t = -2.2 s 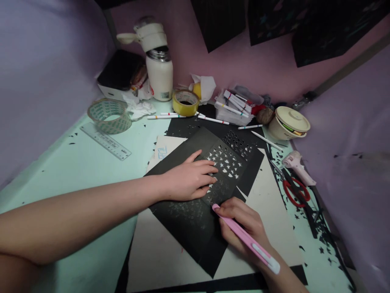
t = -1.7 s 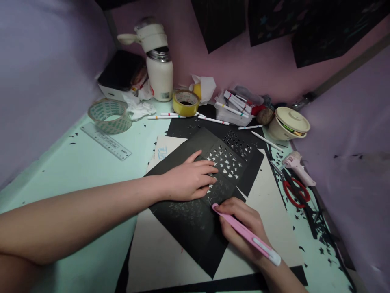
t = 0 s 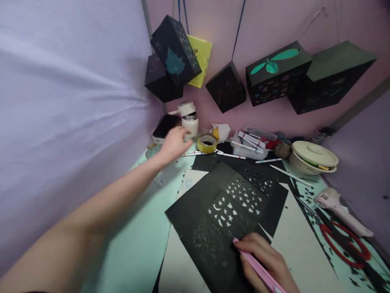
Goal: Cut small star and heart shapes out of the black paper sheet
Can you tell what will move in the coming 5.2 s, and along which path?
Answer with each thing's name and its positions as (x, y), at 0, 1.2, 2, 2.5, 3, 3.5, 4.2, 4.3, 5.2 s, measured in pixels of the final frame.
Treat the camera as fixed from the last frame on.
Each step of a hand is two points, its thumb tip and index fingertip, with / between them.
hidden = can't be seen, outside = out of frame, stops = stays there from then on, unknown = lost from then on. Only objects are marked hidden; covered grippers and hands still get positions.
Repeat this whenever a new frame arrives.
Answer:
pink craft knife: (262, 272) (270, 280) (268, 276) (270, 279) (276, 274) (284, 249) (265, 237) stops
left hand: (192, 143)/(192, 137) (216, 190)/(218, 180) (231, 223)/(236, 212) (232, 223)/(237, 212) unknown
right hand: (243, 255)/(236, 250) (244, 257)/(235, 251) (245, 257)/(234, 247) (247, 257)/(234, 249) (250, 255)/(240, 245) (248, 239)/(244, 235) (240, 235)/(239, 239) stops

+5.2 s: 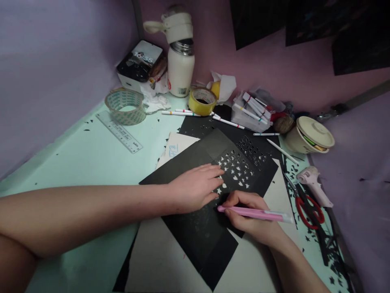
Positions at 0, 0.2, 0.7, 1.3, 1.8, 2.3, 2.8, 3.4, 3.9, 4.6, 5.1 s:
pink craft knife: (254, 213) (255, 213) (256, 213) (255, 215) (256, 215) (257, 215) (255, 216) (256, 217) (288, 231) (251, 250) (247, 250)
right hand: (226, 210)/(226, 214) (227, 209)/(229, 214) (228, 208)/(229, 214) (227, 210)/(225, 215) (226, 210)/(226, 214) (228, 209)/(230, 216) (227, 211)/(225, 215) (228, 211)/(228, 216) (246, 209)/(240, 206) (223, 220)/(223, 221) (220, 222)/(219, 222)

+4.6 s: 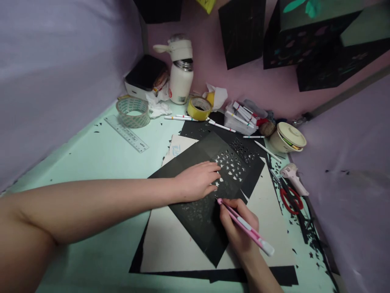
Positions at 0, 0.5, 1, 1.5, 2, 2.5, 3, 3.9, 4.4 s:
right hand: (222, 206)/(221, 207) (219, 207)/(218, 208) (220, 206)/(219, 207) (222, 205)/(220, 208) (220, 206)/(220, 208) (221, 208)/(219, 207) (223, 210)/(216, 209) (224, 209)/(218, 211) (224, 209)/(223, 215)

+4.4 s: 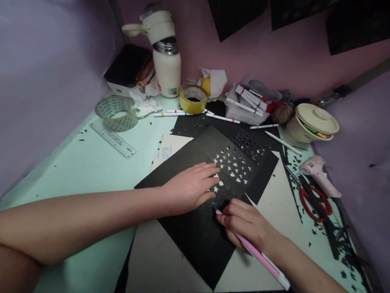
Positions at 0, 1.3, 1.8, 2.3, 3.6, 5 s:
pink craft knife: (253, 250) (250, 244) (254, 247) (251, 245) (256, 231) (238, 226)
left hand: (215, 195)/(219, 183) (215, 195)/(219, 183) (215, 195)/(219, 183) (215, 195)/(218, 183) (215, 196)/(219, 184) (214, 219)/(226, 183)
right hand: (223, 222)/(222, 230) (223, 220)/(220, 226) (224, 220)/(220, 226) (223, 219)/(219, 225) (226, 219)/(224, 216) (217, 208)/(218, 205)

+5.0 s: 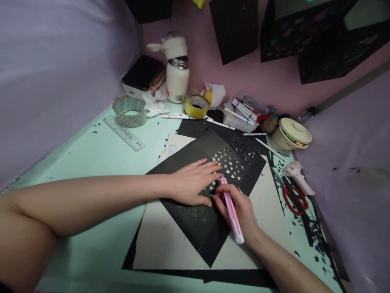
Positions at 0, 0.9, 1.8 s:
pink craft knife: (232, 210) (245, 203) (243, 231)
right hand: (215, 197)/(216, 193) (231, 187)/(234, 183) (224, 210)/(222, 204)

